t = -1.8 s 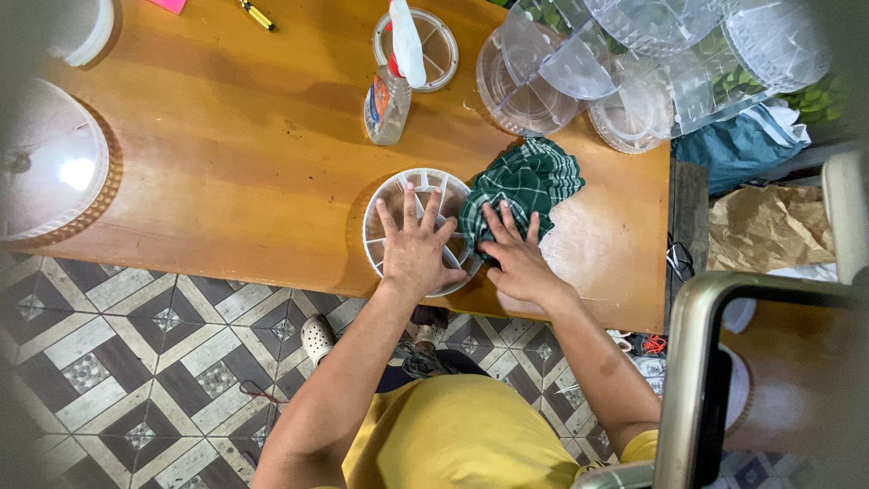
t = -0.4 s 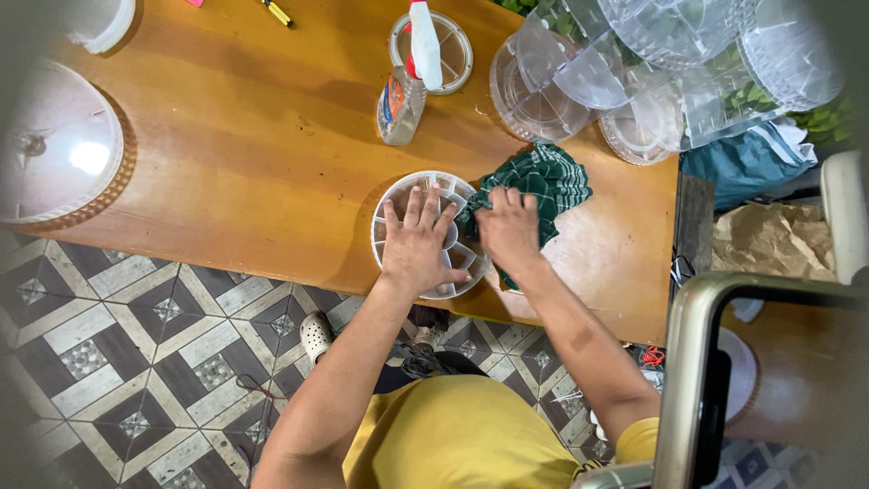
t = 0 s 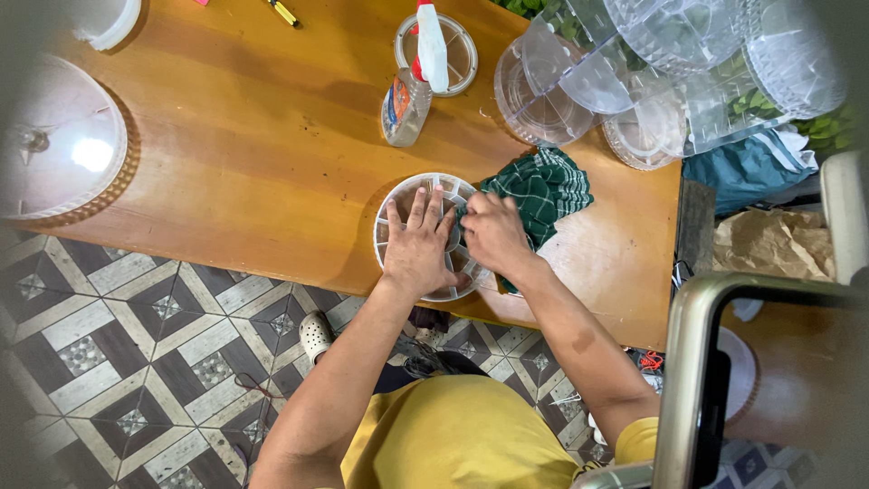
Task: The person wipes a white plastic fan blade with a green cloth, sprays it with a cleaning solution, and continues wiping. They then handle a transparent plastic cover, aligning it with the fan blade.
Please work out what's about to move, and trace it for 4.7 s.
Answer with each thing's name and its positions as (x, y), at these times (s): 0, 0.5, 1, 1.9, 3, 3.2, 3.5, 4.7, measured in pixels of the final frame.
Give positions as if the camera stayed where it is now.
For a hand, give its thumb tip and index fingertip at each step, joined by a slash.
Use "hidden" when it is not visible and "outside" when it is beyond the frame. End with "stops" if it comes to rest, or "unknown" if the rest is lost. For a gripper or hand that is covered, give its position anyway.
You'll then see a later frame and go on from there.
right hand: (473, 229)/(467, 228) (492, 242)/(489, 249) (470, 239)/(475, 241) (476, 246)/(471, 245) (479, 244)/(469, 238) (491, 242)/(496, 243) (491, 273)/(486, 270) (490, 242)/(493, 228)

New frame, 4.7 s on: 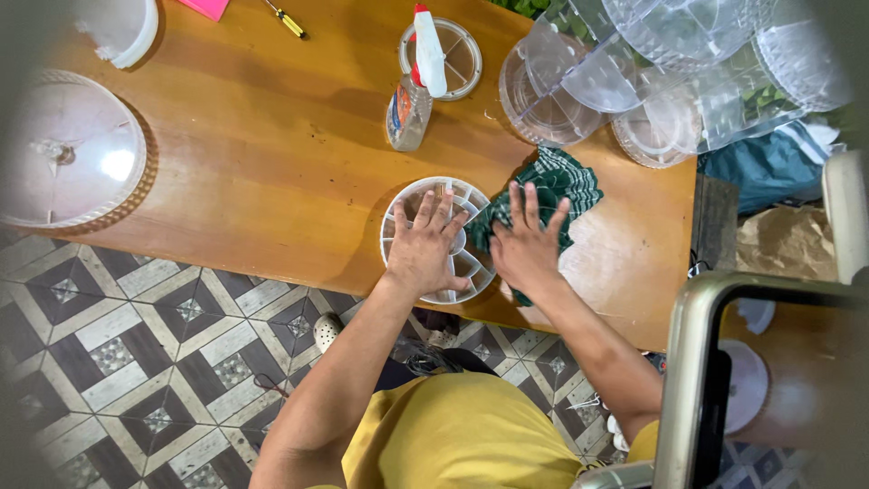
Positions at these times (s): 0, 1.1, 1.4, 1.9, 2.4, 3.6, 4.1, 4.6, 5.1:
right hand: (494, 244)/(497, 230) (477, 239)/(467, 233) (479, 248)/(474, 251) (490, 248)/(500, 244) (495, 229)/(497, 221) (472, 265)/(479, 264) (492, 237)/(494, 228) (495, 269)/(489, 269) (494, 250)/(500, 249)

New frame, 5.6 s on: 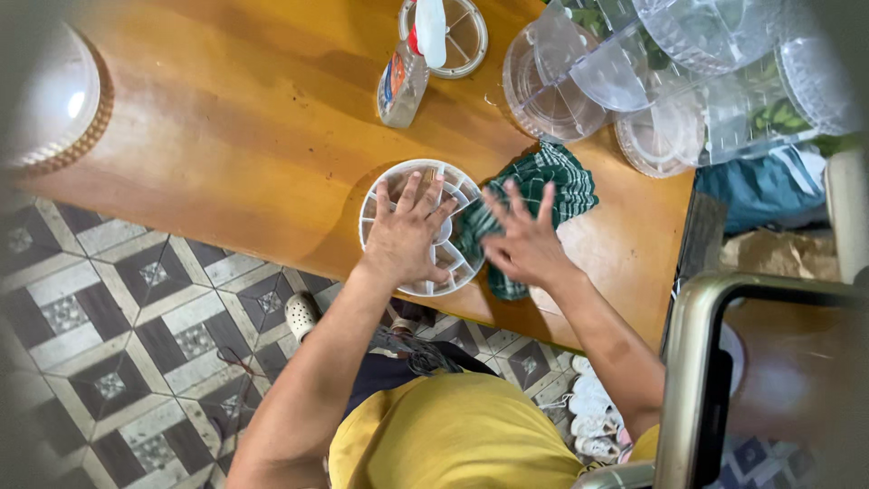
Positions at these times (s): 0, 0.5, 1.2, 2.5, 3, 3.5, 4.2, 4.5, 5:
left hand: (444, 281)/(453, 201) (457, 255)/(419, 195) (455, 266)/(448, 200) (458, 262)/(456, 200) (444, 251)/(447, 196) (444, 244)/(448, 206) (455, 253)/(447, 212) (456, 256)/(447, 211) (455, 253)/(447, 204)
right hand: (485, 254)/(488, 254) (535, 202)/(529, 197) (491, 241)/(489, 240) (501, 219)/(509, 225) (473, 246)/(463, 231) (471, 247)/(456, 234) (489, 234)/(472, 226) (484, 253)/(477, 235) (479, 246)/(460, 237)

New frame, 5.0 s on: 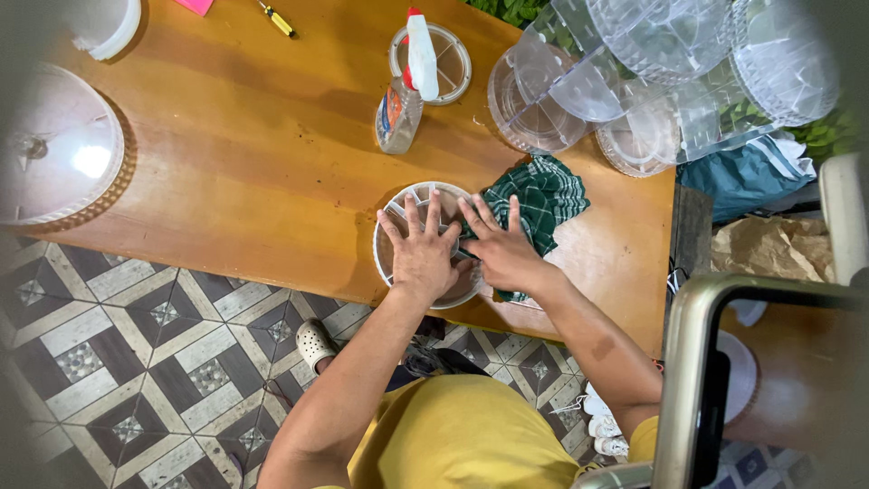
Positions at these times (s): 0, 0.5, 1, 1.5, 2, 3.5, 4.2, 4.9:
left hand: (467, 266)/(456, 219) (468, 268)/(453, 227) (467, 264)/(455, 217) (465, 245)/(454, 225) stops
right hand: (490, 258)/(470, 250) (492, 247)/(474, 241) (489, 267)/(474, 257) (506, 254)/(500, 249) (501, 256)/(481, 243) (502, 259)/(495, 240) (510, 263)/(494, 251) (495, 274)/(494, 261)

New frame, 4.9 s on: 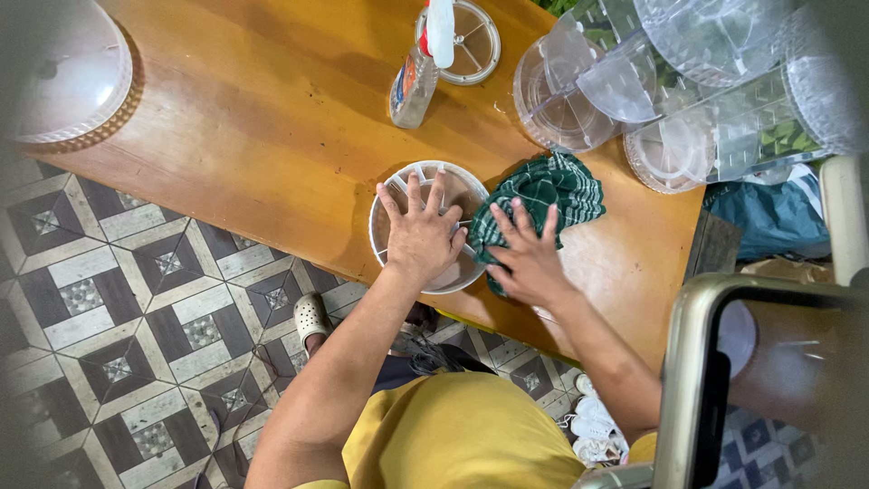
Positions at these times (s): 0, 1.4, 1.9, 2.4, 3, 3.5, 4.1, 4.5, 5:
green plaid cloth: (536, 209) (536, 216) (527, 215) (526, 215) (526, 211) (531, 217) (531, 219) (530, 220) (529, 232)
left hand: (460, 232)/(449, 218) (448, 247)/(467, 190) (455, 266)/(440, 192) (455, 256)/(449, 209) (456, 254)/(445, 210) stops
right hand: (490, 267)/(490, 255) (517, 260)/(517, 254) (475, 244)/(471, 229) (478, 243)/(473, 232) (482, 241)/(483, 236) (490, 263)/(500, 270) (480, 239)/(483, 230) (480, 241)/(479, 219) (484, 269)/(481, 263)

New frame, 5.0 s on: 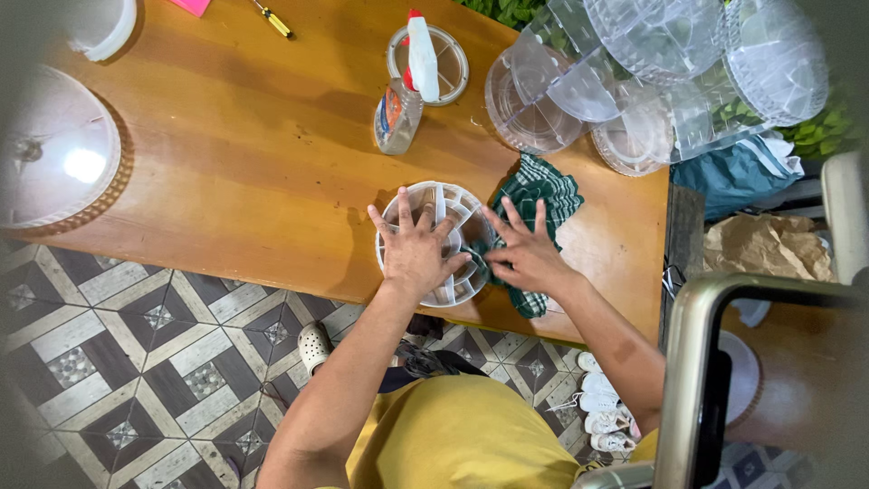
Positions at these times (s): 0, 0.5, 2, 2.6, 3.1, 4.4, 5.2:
green plaid cloth: (532, 225) (534, 220) (528, 207) stops
left hand: (466, 261)/(451, 219) (469, 262)/(452, 221) (466, 260)/(449, 217) (461, 258)/(452, 218) (461, 261)/(452, 217) (473, 257)/(454, 215) (476, 276)/(453, 204)
right hand: (495, 266)/(490, 261) (483, 260)/(474, 253) (488, 247)/(494, 245) (482, 237)/(474, 228) (472, 242)/(464, 237) (482, 259)/(480, 260) (480, 252)/(483, 234)

